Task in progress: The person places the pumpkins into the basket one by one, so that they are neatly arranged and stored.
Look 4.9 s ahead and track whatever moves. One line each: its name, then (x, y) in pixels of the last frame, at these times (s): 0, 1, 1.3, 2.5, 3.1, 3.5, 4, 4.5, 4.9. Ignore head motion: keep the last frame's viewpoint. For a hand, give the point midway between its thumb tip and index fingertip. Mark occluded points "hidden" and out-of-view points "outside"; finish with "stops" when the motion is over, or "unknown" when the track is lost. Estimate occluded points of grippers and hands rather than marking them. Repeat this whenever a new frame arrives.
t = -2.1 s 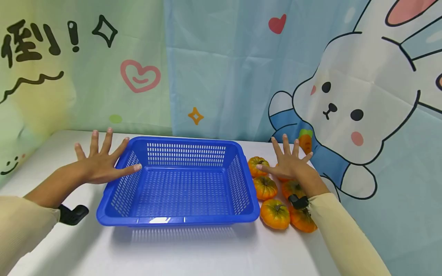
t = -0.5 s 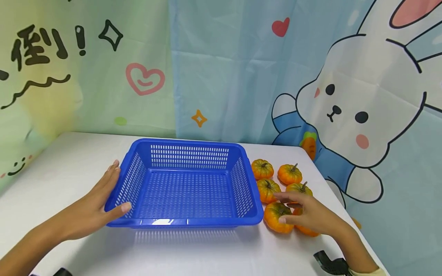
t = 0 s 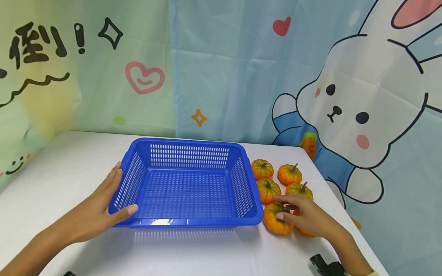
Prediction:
small orange pumpkin: (278, 219) (274, 222) (275, 221) (265, 183) (242, 176) (228, 168) (221, 161) (210, 159) (196, 158)
right hand: (278, 206) (271, 209) (273, 206) (273, 171) (251, 165) (237, 156) (229, 150) (217, 148) (201, 148)

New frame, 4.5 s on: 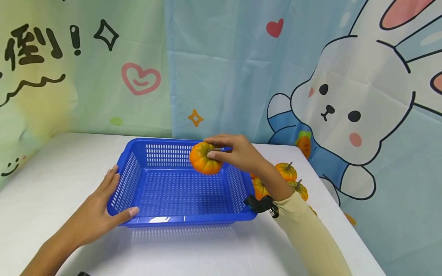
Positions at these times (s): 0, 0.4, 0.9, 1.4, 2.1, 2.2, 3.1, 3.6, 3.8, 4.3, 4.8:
small orange pumpkin: (206, 158) (192, 157) (175, 162) (156, 179) (146, 194) (145, 196) (140, 206) stops
right hand: (212, 148) (197, 148) (180, 154) (160, 170) (149, 185) (147, 187) (147, 199) (148, 201) (147, 196) (142, 188) (158, 170)

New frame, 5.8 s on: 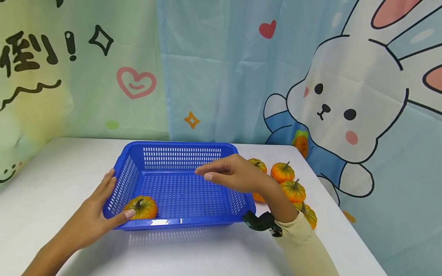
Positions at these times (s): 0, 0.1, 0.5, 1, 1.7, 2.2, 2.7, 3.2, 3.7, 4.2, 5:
small orange pumpkin: (303, 217) (303, 217) (303, 217) (303, 217) (303, 217) (303, 217) (303, 217) (303, 217) (299, 218) (296, 221) (287, 213)
right hand: (207, 174) (214, 174) (244, 179) (264, 187) (299, 202) (320, 200) (313, 205) (307, 208) (301, 207) (297, 208) (288, 201)

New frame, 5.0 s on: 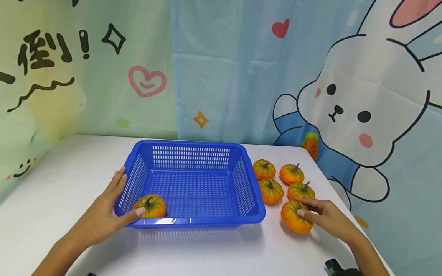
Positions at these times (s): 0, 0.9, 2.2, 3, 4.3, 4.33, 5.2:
small orange pumpkin: (297, 217) (280, 196) (255, 178) (234, 166) (206, 150) (204, 150) (184, 173)
right hand: (298, 204) (284, 185) (260, 167) (239, 156) (211, 142) (210, 142) (189, 165)

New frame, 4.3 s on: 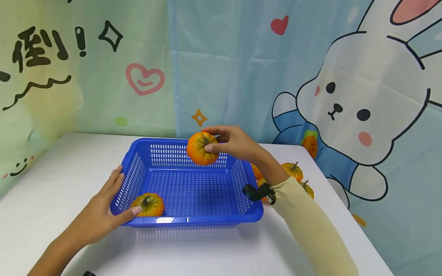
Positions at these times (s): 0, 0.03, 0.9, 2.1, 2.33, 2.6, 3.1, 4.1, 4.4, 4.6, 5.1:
small orange pumpkin: (203, 149) (201, 149) (182, 172) (179, 204) stops
right hand: (209, 141) (208, 141) (186, 164) (180, 198) (180, 199) (182, 199) (181, 195) (185, 179) (193, 176) (198, 175) (212, 171)

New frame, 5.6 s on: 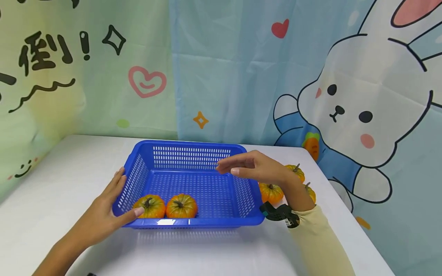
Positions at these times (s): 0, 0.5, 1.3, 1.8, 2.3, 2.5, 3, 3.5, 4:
small orange pumpkin: (271, 192) (271, 192) (271, 192) (271, 192) (270, 193) (269, 193) (268, 190) (270, 182) (272, 177)
right hand: (229, 169) (255, 166) (275, 171) (275, 176) (270, 183) (270, 184) (270, 180) (273, 172) (277, 167)

